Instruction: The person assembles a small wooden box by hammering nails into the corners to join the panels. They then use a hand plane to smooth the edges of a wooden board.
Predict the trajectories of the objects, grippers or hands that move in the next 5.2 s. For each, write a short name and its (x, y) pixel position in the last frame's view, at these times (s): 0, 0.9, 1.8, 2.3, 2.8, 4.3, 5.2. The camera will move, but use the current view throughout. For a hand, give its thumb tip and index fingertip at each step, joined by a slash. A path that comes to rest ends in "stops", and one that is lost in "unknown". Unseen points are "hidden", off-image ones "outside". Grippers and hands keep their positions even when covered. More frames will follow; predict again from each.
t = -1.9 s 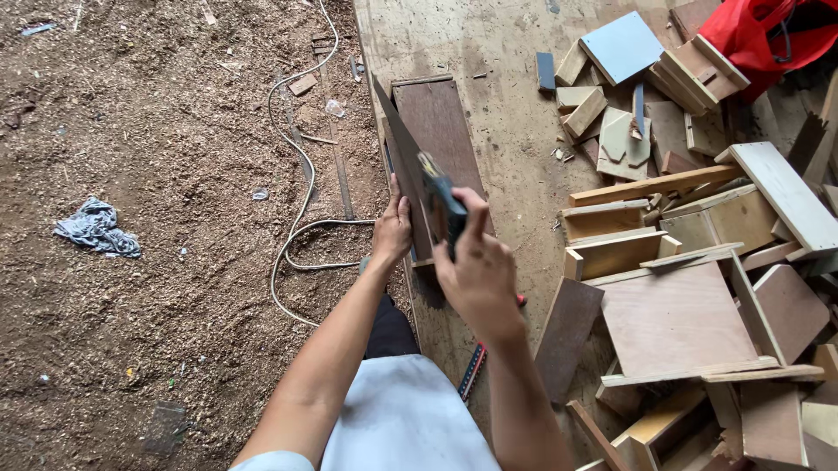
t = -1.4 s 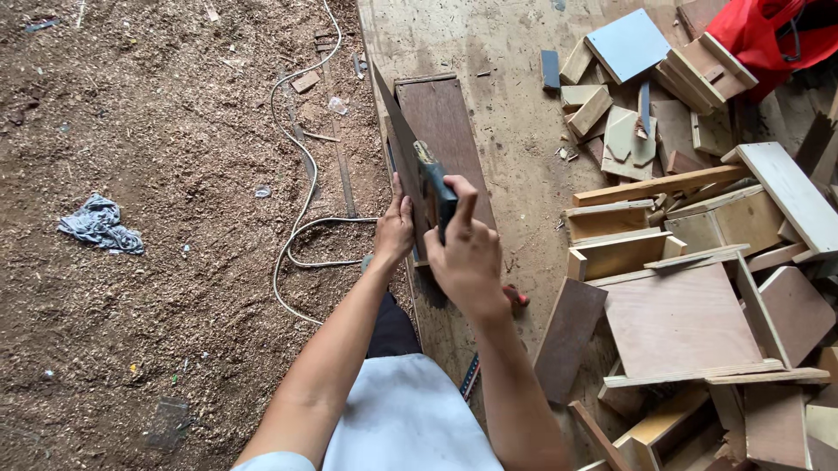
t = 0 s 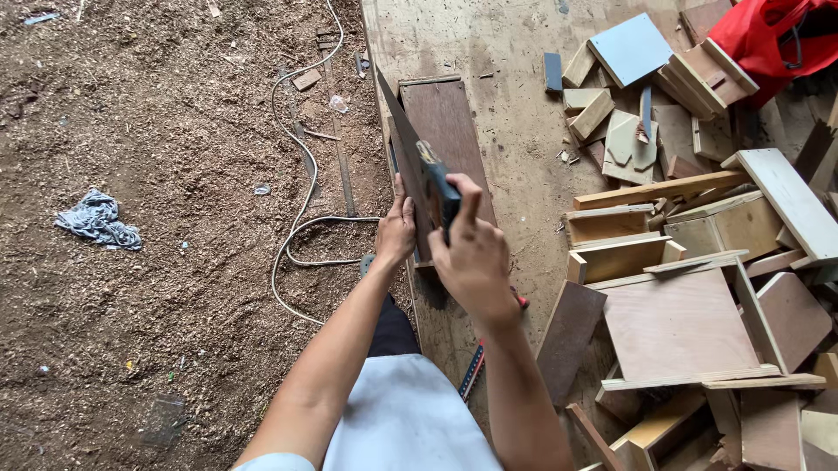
hand saw with dark handle: (422, 162) (457, 215) (420, 153) (444, 182) (433, 164) (439, 171) (444, 188)
right hand: (442, 227)/(459, 185) (489, 292)/(510, 236) (447, 204)/(461, 153) (485, 241)/(504, 180) (475, 228)/(488, 172) (481, 237)/(497, 178) (484, 257)/(503, 191)

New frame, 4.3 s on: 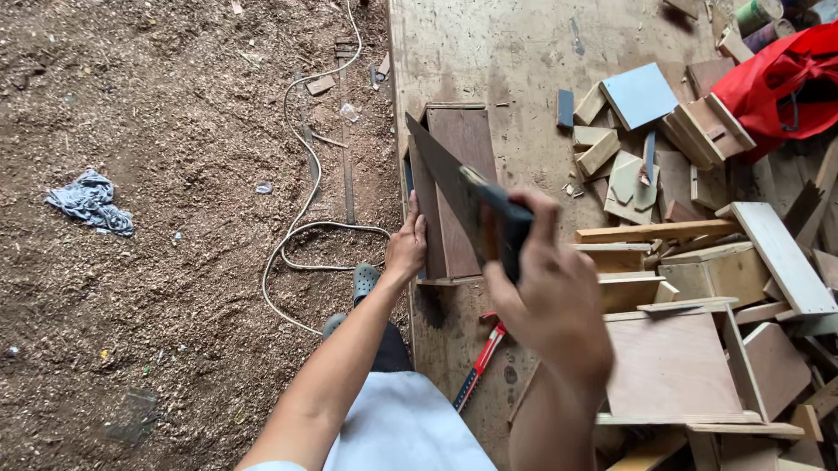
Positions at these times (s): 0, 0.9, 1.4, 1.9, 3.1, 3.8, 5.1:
hand saw with dark handle: (467, 191) (471, 207) (427, 167) (428, 159) (438, 187) (462, 197) (466, 200)
left hand: (423, 219)/(411, 194) (422, 217)/(411, 192) (427, 225)/(410, 207) (429, 223)/(408, 207) (439, 231)/(408, 203) stops
right hand: (499, 259)/(523, 205) (502, 278)/(530, 218) (432, 221)/(462, 197) (435, 197)/(449, 172) (459, 232)/(474, 194) (495, 243)/(512, 212) (493, 253)/(517, 217)

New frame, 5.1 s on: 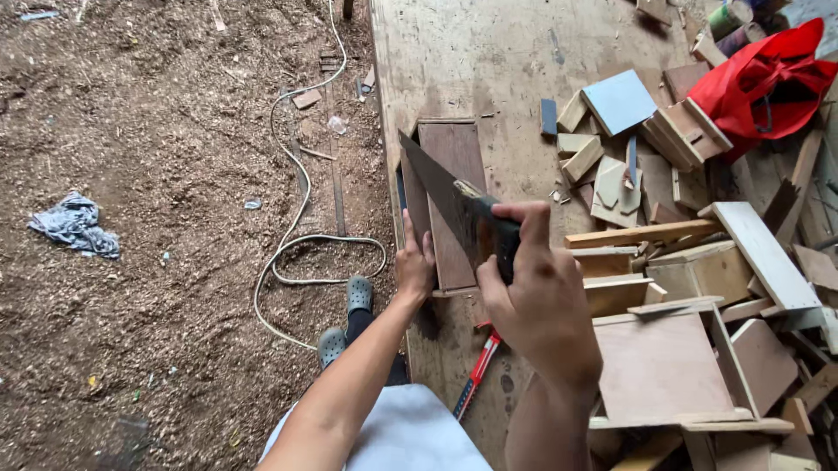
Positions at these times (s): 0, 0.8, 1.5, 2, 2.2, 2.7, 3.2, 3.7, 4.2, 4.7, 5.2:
hand saw with dark handle: (463, 204) (443, 183) (428, 174) (446, 190) (423, 173) (432, 176) (453, 217) (452, 209) (424, 177) (436, 185) (456, 225)
right hand: (492, 255)/(514, 219) (458, 220)/(477, 185) (435, 212)/(451, 183) (461, 231)/(480, 197) (427, 203)/(445, 171) (447, 217)/(460, 184) (481, 273)/(494, 237) (476, 270)/(491, 234) (435, 225)/(450, 198) (450, 235)/(467, 210) (475, 287)/(492, 255)

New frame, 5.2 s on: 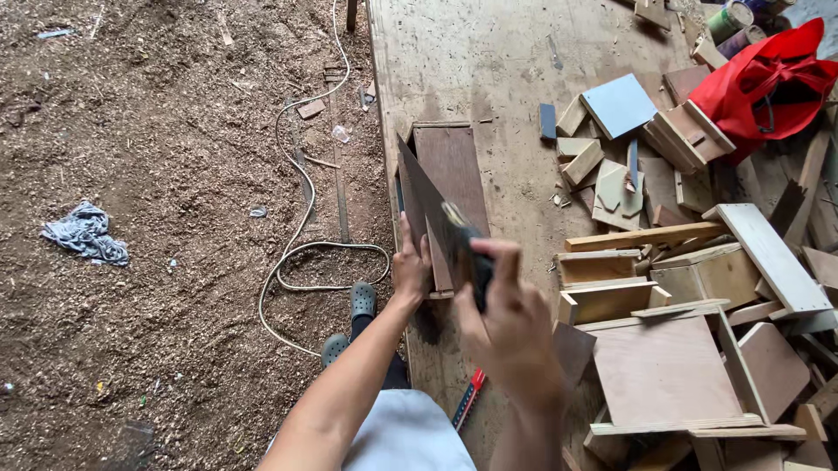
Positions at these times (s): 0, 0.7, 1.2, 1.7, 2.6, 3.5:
hand saw with dark handle: (448, 222) (446, 186) (460, 203) (465, 205) (435, 177) (468, 203)
left hand: (425, 235)/(398, 211) (426, 233)/(397, 209) (426, 232)/(399, 207) (426, 231)/(400, 207) (427, 232)/(401, 209) (431, 233)/(421, 239)
right hand: (468, 285)/(484, 251) (462, 228)/(482, 193) (495, 257)/(512, 219) (495, 254)/(513, 210) (455, 189)/(473, 152) (516, 248)/(535, 216)

